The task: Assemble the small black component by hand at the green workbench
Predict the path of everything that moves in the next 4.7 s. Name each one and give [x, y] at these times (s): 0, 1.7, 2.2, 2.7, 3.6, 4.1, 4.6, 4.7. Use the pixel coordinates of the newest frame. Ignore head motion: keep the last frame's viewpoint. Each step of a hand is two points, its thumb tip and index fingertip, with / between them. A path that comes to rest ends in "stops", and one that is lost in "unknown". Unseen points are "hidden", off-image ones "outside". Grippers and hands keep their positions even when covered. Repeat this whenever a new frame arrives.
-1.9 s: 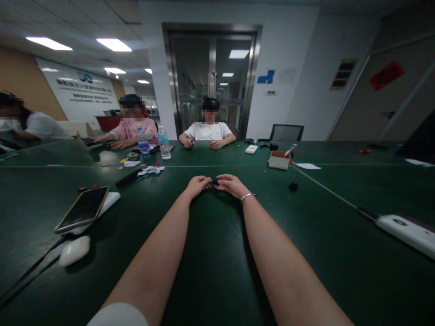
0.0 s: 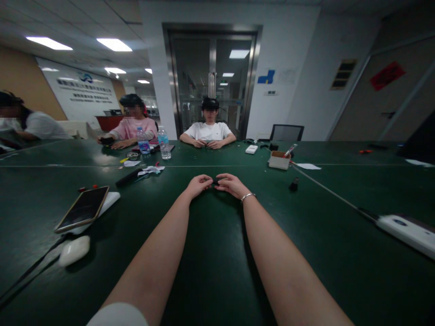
small black component with silver screw: [215, 182] [135, 185] [135, 188] stops
small black component with silver screw: [294, 187] hidden [272, 179] [217, 181] stops
left hand: [214, 181]/[212, 180] [140, 179]/[137, 183] [139, 186]/[135, 186] unknown

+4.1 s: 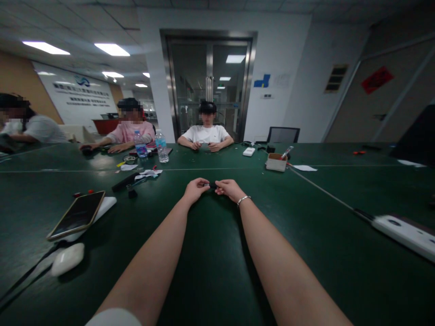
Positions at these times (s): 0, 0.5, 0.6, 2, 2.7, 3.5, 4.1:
left hand: [210, 187]/[209, 183] [210, 188]/[208, 184] [210, 188]/[208, 184] [210, 184]/[209, 187] [208, 181]/[207, 188] stops

